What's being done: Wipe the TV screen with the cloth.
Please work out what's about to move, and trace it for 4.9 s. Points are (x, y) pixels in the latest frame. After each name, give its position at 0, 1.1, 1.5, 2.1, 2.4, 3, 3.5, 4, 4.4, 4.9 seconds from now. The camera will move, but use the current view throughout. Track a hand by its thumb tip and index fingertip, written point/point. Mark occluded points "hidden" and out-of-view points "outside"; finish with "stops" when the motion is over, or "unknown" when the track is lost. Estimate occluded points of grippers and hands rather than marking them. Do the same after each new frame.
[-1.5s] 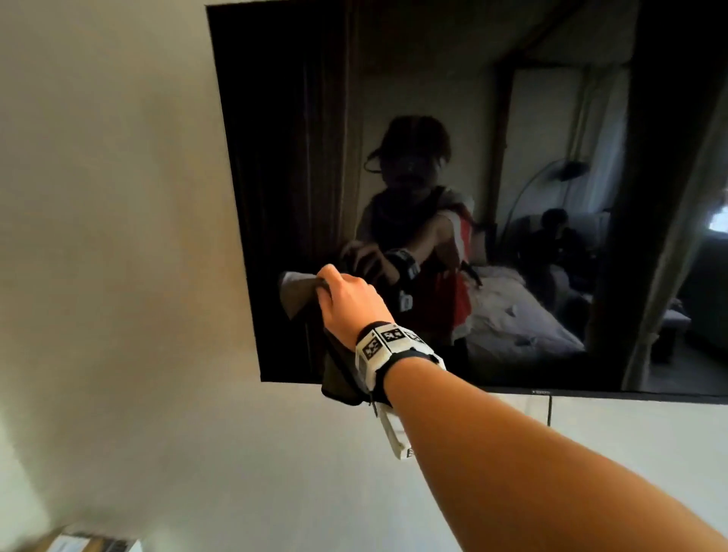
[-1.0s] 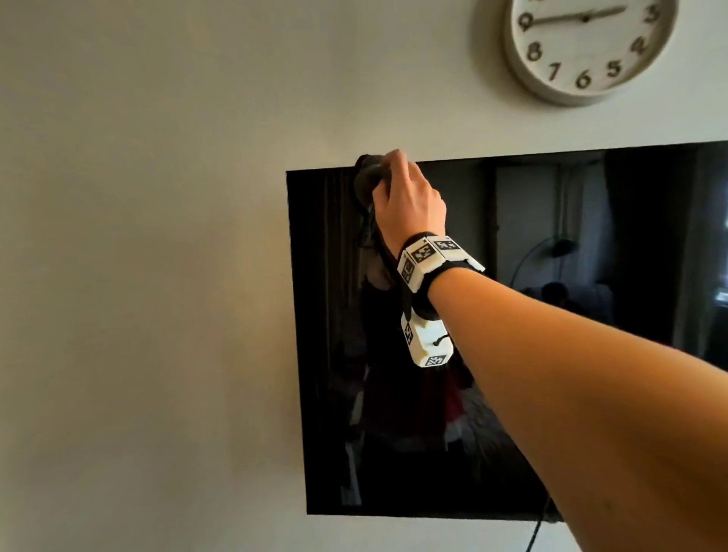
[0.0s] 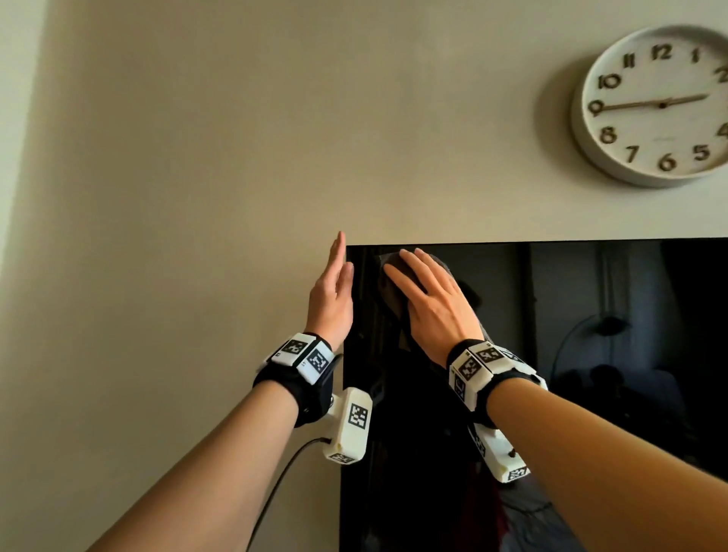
gray and yellow cloth: (415, 296) (407, 335) (401, 399) (409, 431) (419, 472) outside outside outside outside outside
left hand: (349, 263)/(340, 233) (344, 337)/(344, 299) (342, 359)/(342, 318) (343, 389)/(342, 346) (340, 424)/(339, 379) (338, 515)/(335, 468) outside/(338, 511) outside outside outside
right hand: (410, 296)/(391, 264) (396, 341)/(383, 307) (390, 394)/(375, 360) (392, 441)/(367, 408) (401, 480)/(377, 443) outside outside outside outside outside

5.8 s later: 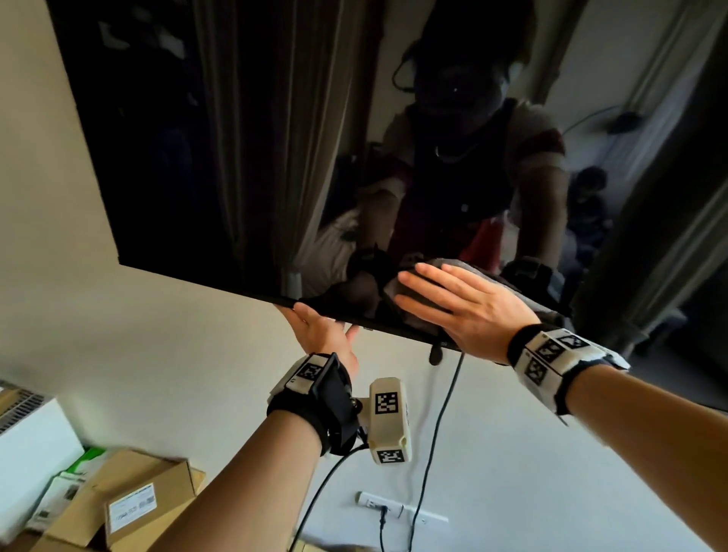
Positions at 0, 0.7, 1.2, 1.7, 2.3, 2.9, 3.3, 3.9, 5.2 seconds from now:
gray and yellow cloth: (464, 302) (464, 305) (531, 322) (632, 347) (713, 361) outside outside outside outside
left hand: (298, 305)/(279, 297) (351, 316)/(333, 303) (410, 333)/(373, 331) (475, 349)/(435, 342) (514, 358)/(476, 348) (596, 376)/(561, 358) (612, 388)/(595, 382) outside outside
right hand: (438, 313)/(401, 284) (452, 318)/(415, 290) (513, 327)/(480, 300) (599, 353)/(563, 334) (655, 380)/(645, 339) (717, 397)/(709, 360) outside outside outside

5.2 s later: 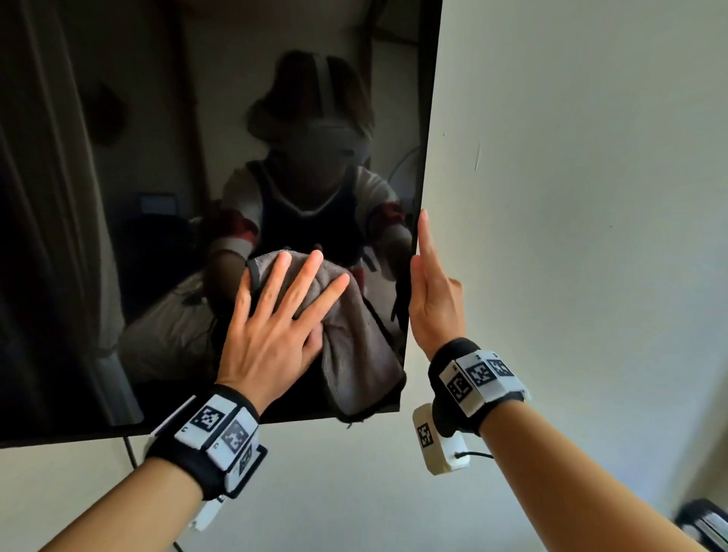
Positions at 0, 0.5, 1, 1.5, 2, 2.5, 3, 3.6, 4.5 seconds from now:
gray and yellow cloth: (332, 327) (345, 315) (342, 251) (348, 246) (368, 138) (364, 84) (386, 1) outside outside
left hand: (316, 315)/(336, 269) (328, 314)/(348, 253) (318, 264)/(347, 198) (326, 248)/(383, 199) (339, 143)/(403, 78) (332, 103)/(395, 25) (364, 38)/outside (326, 9)/outside outside
right hand: (419, 259)/(438, 214) (415, 261)/(429, 215) (411, 259)/(430, 214) (419, 242)/(433, 195) (421, 213)/(435, 149) (445, 18)/outside (444, 16)/outside outside outside

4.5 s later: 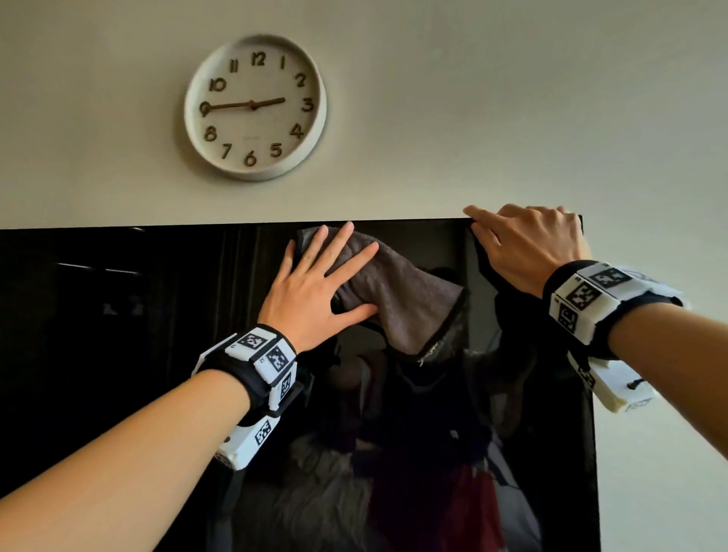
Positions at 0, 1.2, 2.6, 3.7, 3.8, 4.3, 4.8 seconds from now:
gray and yellow cloth: (384, 288) (273, 294) (134, 289) (64, 289) (58, 290) (31, 285) (50, 304)
left hand: (382, 309)/(378, 244) (264, 310)/(262, 247) (114, 297)/(136, 264) (50, 303)/(69, 263) (41, 304)/(61, 264) (11, 299)/(28, 261) (39, 326)/(51, 284)
right hand: (477, 223)/(471, 208) (366, 222)/(369, 198) (171, 216)/(192, 201) (83, 229)/(105, 212) (75, 231)/(98, 215) (66, 231)/(98, 222) (26, 236)/(54, 215)

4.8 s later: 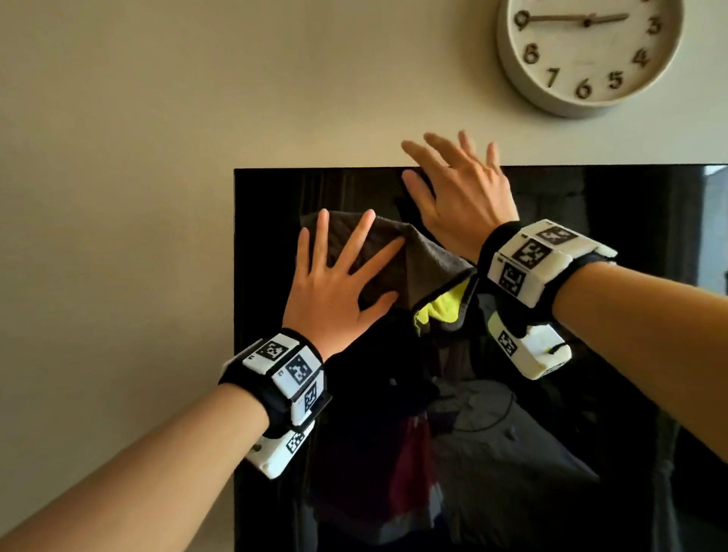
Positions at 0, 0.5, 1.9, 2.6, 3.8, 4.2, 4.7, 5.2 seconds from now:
gray and yellow cloth: (396, 265) (389, 242) (521, 276) (592, 269) outside outside outside outside
left hand: (388, 293)/(388, 240) (396, 285)/(384, 208) (452, 351)/(426, 233) (484, 358)/(454, 240) (691, 364)/(646, 233) (692, 364)/(636, 235) outside/(707, 236) outside
right hand: (412, 173)/(413, 148) (424, 281)/(398, 262) (459, 276)/(467, 247) (542, 264)/(551, 220) outside outside outside outside

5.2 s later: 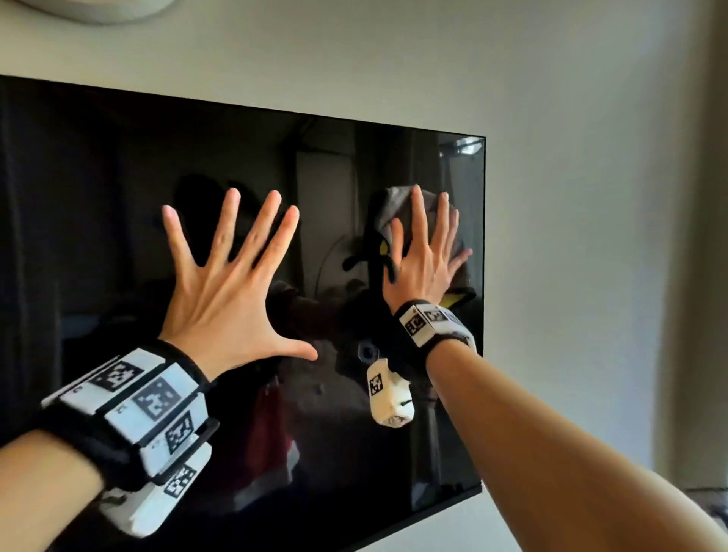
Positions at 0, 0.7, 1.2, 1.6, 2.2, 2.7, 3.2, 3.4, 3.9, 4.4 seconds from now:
gray and yellow cloth: (421, 245) (406, 296) (398, 293) (368, 313) (371, 349) (294, 349) (241, 384) (255, 319) (161, 351) (6, 382)
left hand: (314, 357)/(284, 214) (316, 379)/(297, 241) (290, 409)/(274, 270) (248, 445)/(233, 303) (201, 465)/(188, 312) (104, 512)/(107, 345) (103, 510)/(98, 342) (92, 514)/(86, 344) outside outside
right hand: (390, 224)/(412, 189) (375, 281)/(388, 243) (360, 283)/(374, 244) (327, 310)/(342, 269) (334, 329)/(356, 292) (256, 326)/(282, 285) (202, 362)/(233, 316) (202, 309)/(226, 262) (105, 332)/(134, 281) outside

